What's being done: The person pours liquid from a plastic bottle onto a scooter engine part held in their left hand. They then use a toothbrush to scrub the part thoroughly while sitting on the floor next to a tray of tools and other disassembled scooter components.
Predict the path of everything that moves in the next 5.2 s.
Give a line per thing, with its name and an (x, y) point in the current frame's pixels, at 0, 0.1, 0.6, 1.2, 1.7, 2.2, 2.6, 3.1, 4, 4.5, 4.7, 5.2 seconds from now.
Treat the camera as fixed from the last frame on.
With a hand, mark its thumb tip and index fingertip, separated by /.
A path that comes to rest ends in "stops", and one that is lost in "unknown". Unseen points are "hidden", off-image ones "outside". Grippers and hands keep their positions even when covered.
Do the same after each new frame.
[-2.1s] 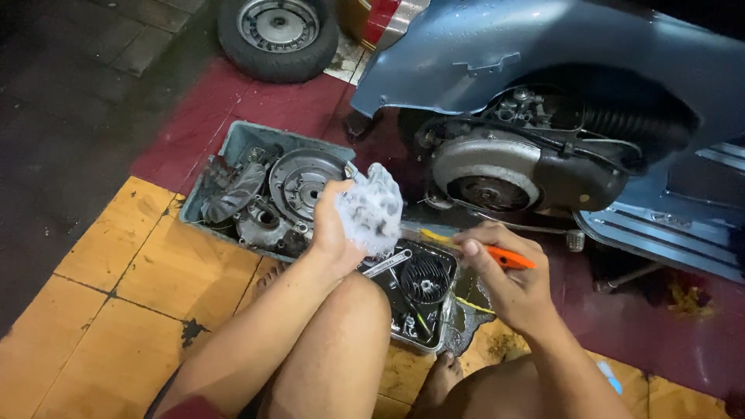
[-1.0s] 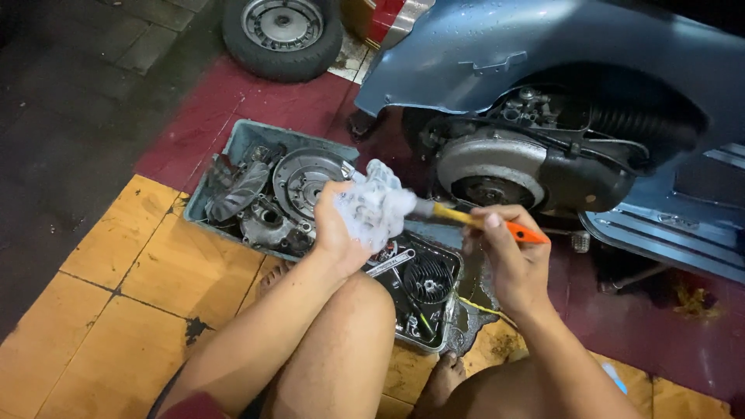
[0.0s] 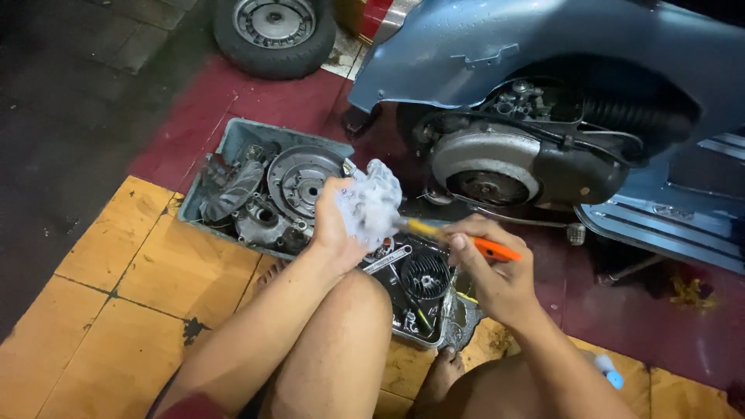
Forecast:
soapy metal carburetor: (371, 206) (372, 206) (374, 208) (377, 210) (363, 202) (356, 199) (359, 200) (368, 205) (377, 213) (382, 217) (382, 216) (380, 209)
orange and yellow handled brush: (455, 239) (459, 232) (470, 227) (454, 240) (456, 237) (443, 224) (467, 222) (466, 223) (476, 218) (483, 208) (482, 209) (471, 228)
left hand: (361, 170)/(378, 185) (360, 173)/(375, 186) (364, 179)/(375, 191) (375, 180)/(388, 190) (347, 158)/(362, 176) (321, 167)/(354, 170) (328, 161)/(358, 175) (352, 160)/(377, 177) (367, 174)/(388, 185) (386, 171)/(407, 182) (377, 179)/(397, 189) (380, 176)/(396, 182)
right hand: (454, 239)/(441, 231) (461, 234)/(449, 226) (470, 228)/(459, 228) (452, 247)/(441, 242) (460, 242)/(451, 247) (443, 229)/(433, 220) (484, 217)/(465, 216) (475, 235)/(464, 220) (490, 219)/(475, 210) (500, 207)/(484, 205) (501, 206)/(482, 204) (473, 231)/(458, 225)

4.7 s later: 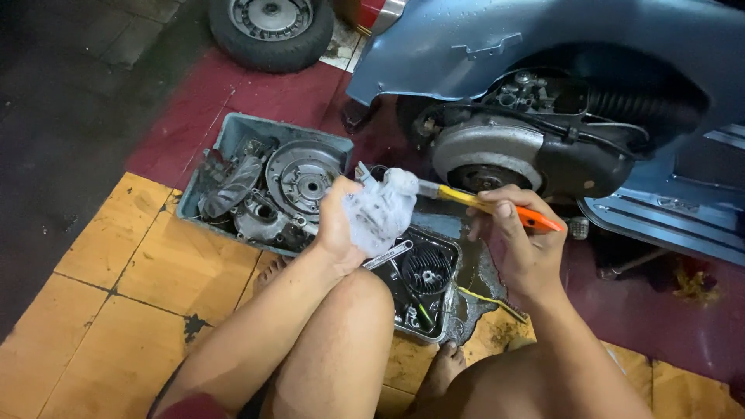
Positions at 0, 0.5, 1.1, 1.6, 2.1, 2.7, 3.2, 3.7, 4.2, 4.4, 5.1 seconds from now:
soapy metal carburetor: (380, 213) (378, 206) (380, 204) (377, 205) (371, 205) stops
orange and yellow handled brush: (482, 205) (471, 225) (461, 227) (456, 234) (466, 224) (455, 226) (442, 238) (415, 261) (407, 261) (410, 260) (427, 245)
left hand: (374, 175)/(395, 185) (378, 172)/(394, 178) (371, 176)/(389, 181) (369, 177)/(384, 182) (359, 165)/(377, 168) (356, 168)/(373, 178) (361, 173)/(374, 185) (362, 170)/(376, 183) (360, 172)/(375, 187) (363, 174)/(376, 187) (368, 167)/(380, 182)
right hand: (502, 202)/(483, 200) (473, 228)/(458, 221) (457, 232)/(444, 224) (448, 233)/(436, 228) (470, 223)/(456, 218) (454, 229)/(442, 227) (440, 241)/(427, 237) (406, 269)/(401, 264) (396, 272)/(397, 263) (399, 268)/(396, 261) (416, 251)/(405, 245)

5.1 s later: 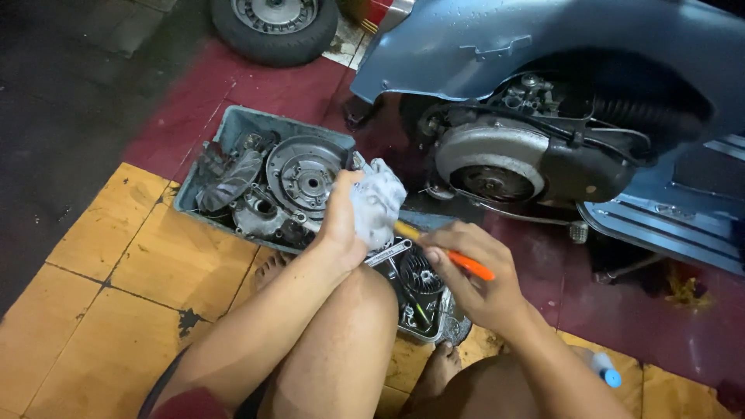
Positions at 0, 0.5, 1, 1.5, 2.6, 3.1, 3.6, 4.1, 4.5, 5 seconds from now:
orange and yellow handled brush: (435, 246) (419, 266) (474, 235) (459, 222) (424, 259) (423, 256) (430, 258) (439, 248) (451, 238) (428, 252)
left hand: (374, 165)/(386, 181) (370, 169)/(381, 186) (359, 163)/(370, 177) (352, 157)/(364, 175) (362, 158)/(375, 172) (369, 164)/(379, 173) (372, 169)/(383, 182) stops
right hand: (424, 251)/(413, 245) (409, 272)/(406, 270) (475, 228)/(464, 237) (470, 207)/(457, 216) (416, 263)/(409, 259) (412, 262)/(409, 257) (421, 264)/(410, 258) (433, 255)/(425, 253) (444, 241)/(432, 235) (420, 257)/(412, 252)

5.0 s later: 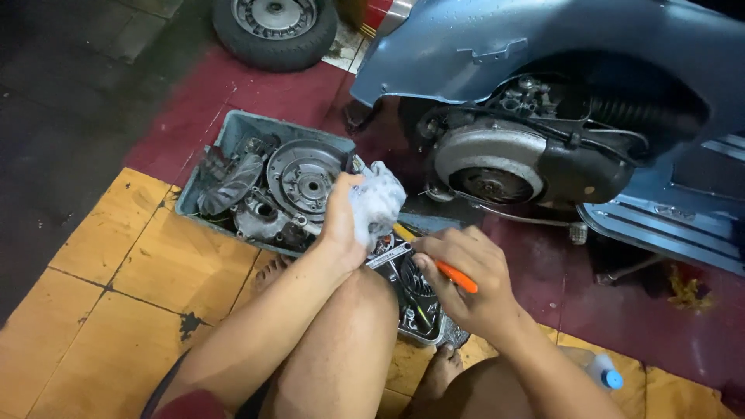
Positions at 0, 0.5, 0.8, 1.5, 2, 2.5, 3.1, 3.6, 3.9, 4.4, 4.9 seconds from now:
soapy metal carburetor: (376, 204) (378, 203) (400, 207) (432, 220) (410, 208) (396, 205) (391, 211) (398, 215) (398, 214) (393, 214) (390, 213)
orange and yellow handled brush: (427, 251) (496, 227) (453, 240) (462, 254) (440, 253) (468, 237) (497, 235) (479, 231) (475, 235) (471, 245) (461, 249)
left hand: (371, 172)/(382, 183) (371, 167)/(383, 175) (388, 193)/(405, 173) (436, 252)/(425, 184) (379, 158)/(439, 179) (389, 174)/(408, 178) (397, 182)/(397, 170) (411, 192)/(417, 177) (408, 189)/(412, 177) (393, 181)/(395, 178) (395, 186)/(400, 190)
right hand: (419, 256)/(411, 252) (513, 204)/(487, 215) (449, 198)/(423, 196) (439, 236)/(435, 209) (407, 241)/(447, 196) (433, 241)/(432, 207) (481, 230)/(482, 227) (458, 226)/(450, 225) (457, 233)/(452, 234) (453, 241)/(448, 247) (437, 243)/(444, 256)

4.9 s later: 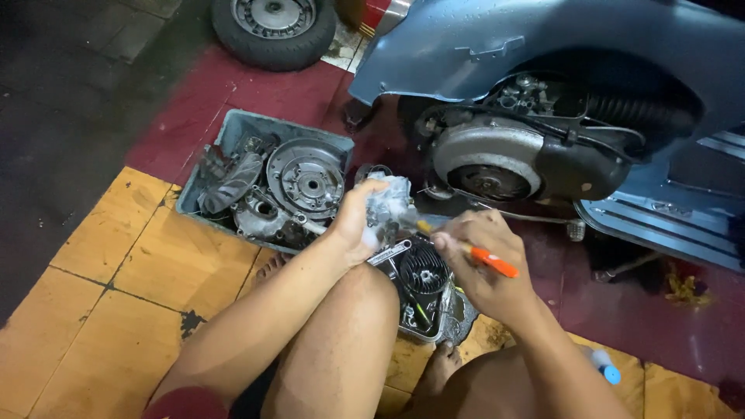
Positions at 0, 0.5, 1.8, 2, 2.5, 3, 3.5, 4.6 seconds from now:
orange and yellow handled brush: (459, 244) (458, 244) (485, 211) (487, 210) (485, 209) (481, 205) (487, 219) (468, 229)
left hand: (393, 183)/(398, 188) (388, 183)/(395, 191) (402, 199)/(400, 178) (403, 196)/(401, 170) (396, 194)/(402, 173) (401, 198)/(412, 177) (393, 194)/(401, 187) (389, 196)/(391, 177)
right hand: (435, 238)/(443, 252) (437, 241)/(438, 250) (477, 198)/(469, 216) (481, 199)/(475, 214) (474, 199)/(470, 212) (463, 198)/(456, 203) (481, 211)/(479, 228) (457, 221)/(466, 241)

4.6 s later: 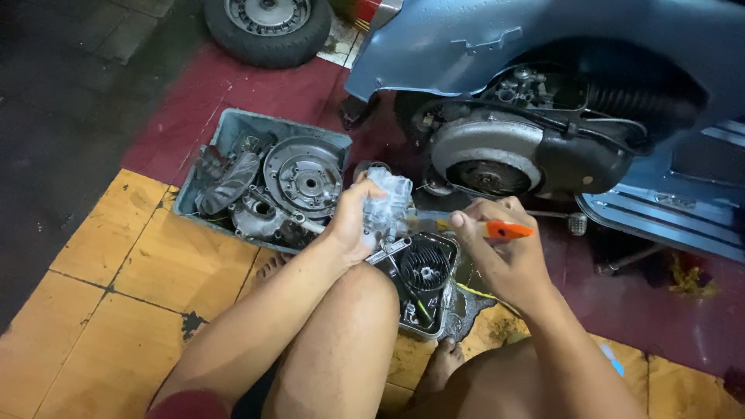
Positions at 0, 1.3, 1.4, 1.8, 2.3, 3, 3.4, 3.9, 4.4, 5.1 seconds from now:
orange and yellow handled brush: (466, 227) (454, 220) (460, 220) (455, 228) (466, 223) (470, 225) (475, 219) (494, 209) (509, 204) (500, 198)
left hand: (386, 194)/(387, 175) (379, 185)/(390, 180) (386, 183)/(396, 180) (383, 191)/(394, 189) (392, 191)/(400, 189) (378, 186)/(390, 185) (377, 185)/(389, 186) (373, 178)/(390, 180) (378, 181)/(405, 177) (387, 185)/(399, 182)
right hand: (454, 219)/(463, 239) (434, 222)/(434, 226) (445, 224)/(442, 227) (440, 235)/(434, 236) (453, 231)/(440, 225) (456, 228)/(448, 230) (467, 210)/(462, 218) (485, 195)/(476, 210) (500, 191)/(492, 205) (496, 187)/(487, 201)

